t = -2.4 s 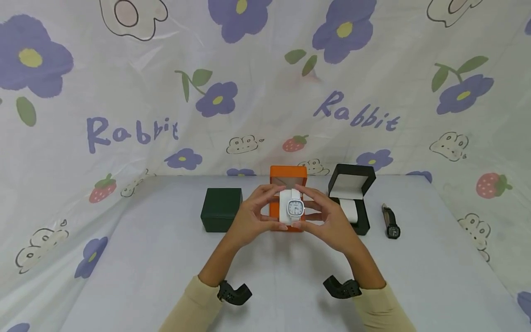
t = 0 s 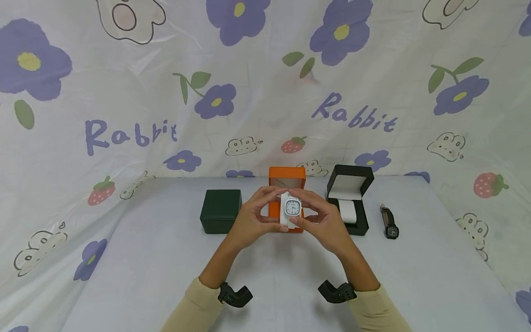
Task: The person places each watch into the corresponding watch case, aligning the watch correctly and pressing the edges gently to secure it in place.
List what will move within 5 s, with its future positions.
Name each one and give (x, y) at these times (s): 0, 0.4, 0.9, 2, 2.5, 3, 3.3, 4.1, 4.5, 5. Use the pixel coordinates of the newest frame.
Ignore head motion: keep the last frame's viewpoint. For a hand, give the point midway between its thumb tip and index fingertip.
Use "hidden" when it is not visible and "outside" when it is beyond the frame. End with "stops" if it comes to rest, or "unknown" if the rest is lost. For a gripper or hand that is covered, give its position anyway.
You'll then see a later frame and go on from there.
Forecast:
white wristwatch: (292, 207) (292, 210) (290, 207) (291, 209) (291, 209) (289, 206) (289, 203) (289, 197) (289, 198) (288, 202)

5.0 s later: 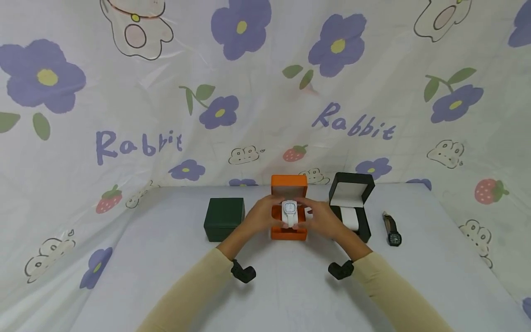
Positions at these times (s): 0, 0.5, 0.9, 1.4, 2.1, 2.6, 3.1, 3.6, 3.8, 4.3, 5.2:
white wristwatch: (290, 208) (288, 212) (287, 213) (287, 213) (284, 222) stops
white watch cushion: (287, 213) (286, 215) (285, 216) (285, 217) (283, 224) stops
left hand: (290, 208) (289, 210) (290, 211) (289, 212) (285, 211) (280, 211) stops
right hand: (294, 209) (293, 210) (293, 212) (293, 212) (299, 201) (310, 168) (300, 170) (292, 175) (291, 176) (292, 183) (292, 193)

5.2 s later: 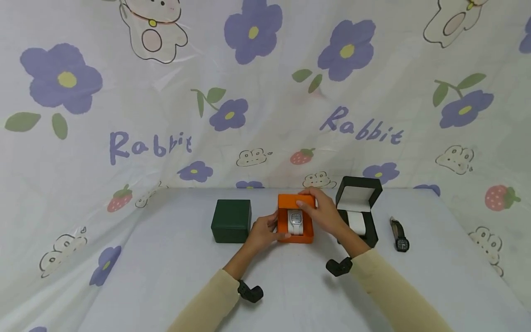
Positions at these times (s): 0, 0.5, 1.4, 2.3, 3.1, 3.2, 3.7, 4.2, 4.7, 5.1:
right hand: (299, 195) (299, 198) (299, 205) (299, 207) (299, 212) (299, 212) (299, 214) (300, 217) stops

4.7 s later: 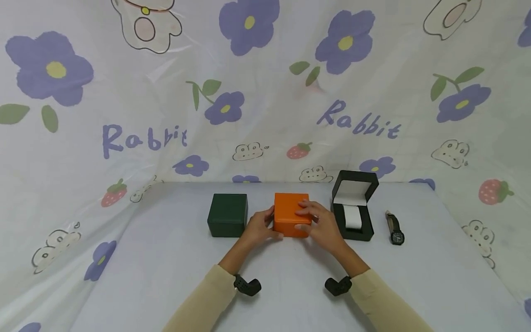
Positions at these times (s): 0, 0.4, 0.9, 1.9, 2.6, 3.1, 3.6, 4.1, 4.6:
left hand: (282, 215) (283, 213) (281, 209) (309, 203) (328, 206) (338, 209) (339, 208) (342, 208) (345, 210)
right hand: (297, 214) (297, 214) (300, 211) (337, 206) (366, 204) (385, 206) (394, 210) (398, 218) (394, 227)

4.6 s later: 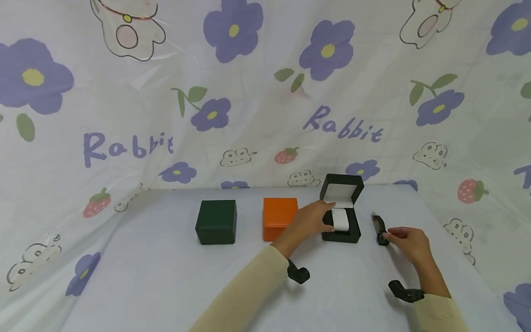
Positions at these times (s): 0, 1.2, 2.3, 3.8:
black wristwatch: (382, 235) (379, 231) (378, 224) (372, 218)
right hand: (380, 228) (374, 224) (375, 217) (370, 209)

